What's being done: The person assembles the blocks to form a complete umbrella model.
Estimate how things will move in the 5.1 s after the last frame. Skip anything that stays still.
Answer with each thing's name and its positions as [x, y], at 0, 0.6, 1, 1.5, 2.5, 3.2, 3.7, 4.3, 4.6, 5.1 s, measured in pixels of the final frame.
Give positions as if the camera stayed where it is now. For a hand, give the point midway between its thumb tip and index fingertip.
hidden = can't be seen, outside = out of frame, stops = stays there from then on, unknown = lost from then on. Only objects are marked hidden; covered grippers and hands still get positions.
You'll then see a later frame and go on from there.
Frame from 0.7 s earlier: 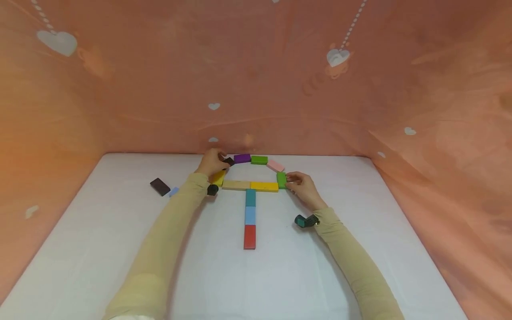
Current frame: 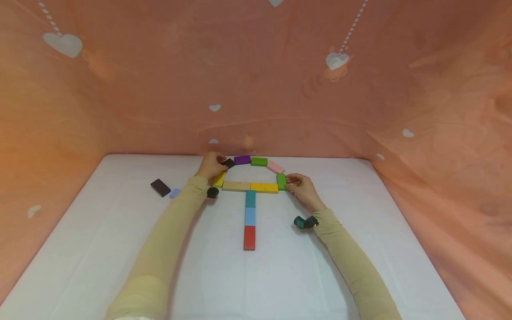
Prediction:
teal rectangular block: [187, 200] [187, 200] [187, 200] [187, 200] [190, 208] [204, 222] [222, 246] [233, 261] stops
left hand: [224, 163] [204, 160] [178, 174] [181, 197] [186, 207] [201, 223] [219, 247] [230, 261] stops

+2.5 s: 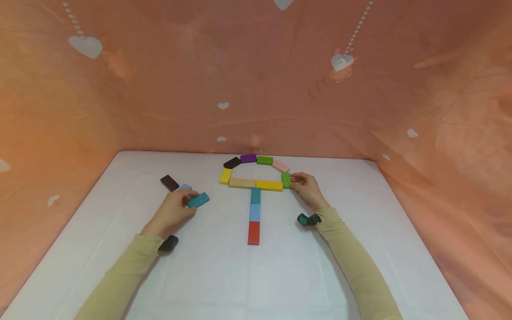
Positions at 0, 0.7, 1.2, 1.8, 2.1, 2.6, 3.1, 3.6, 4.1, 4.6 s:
teal rectangular block: [198, 201] [212, 215] [229, 237] [239, 253] [240, 252] [242, 253] stops
left hand: [194, 202] [208, 218] [225, 240] [236, 254] [237, 254] [239, 255] [236, 257] [237, 256] [234, 249] [193, 201]

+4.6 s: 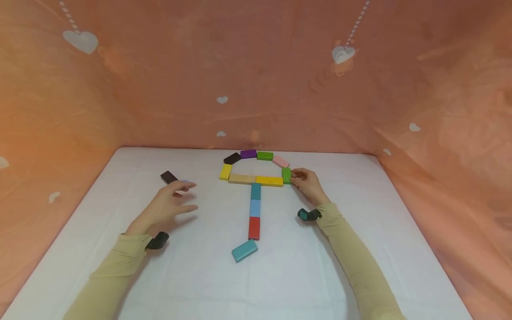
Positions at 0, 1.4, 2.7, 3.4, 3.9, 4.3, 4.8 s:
black rectangular block: [169, 178] [170, 179] [170, 192] [203, 221] [214, 238] [219, 242] [221, 244]
left hand: [193, 197] [167, 175] [167, 188] [201, 217] [213, 233] [218, 236] [220, 239]

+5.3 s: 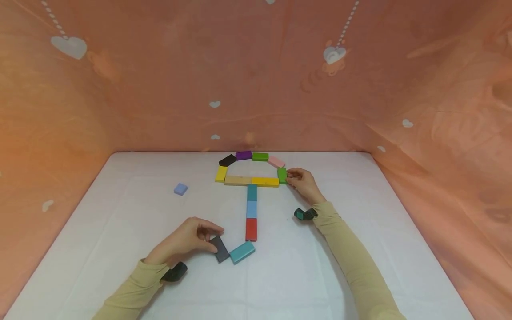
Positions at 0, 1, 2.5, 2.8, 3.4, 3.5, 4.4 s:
left hand: [217, 242] [218, 241] [176, 191] [176, 191] [177, 190] [177, 190] [186, 197]

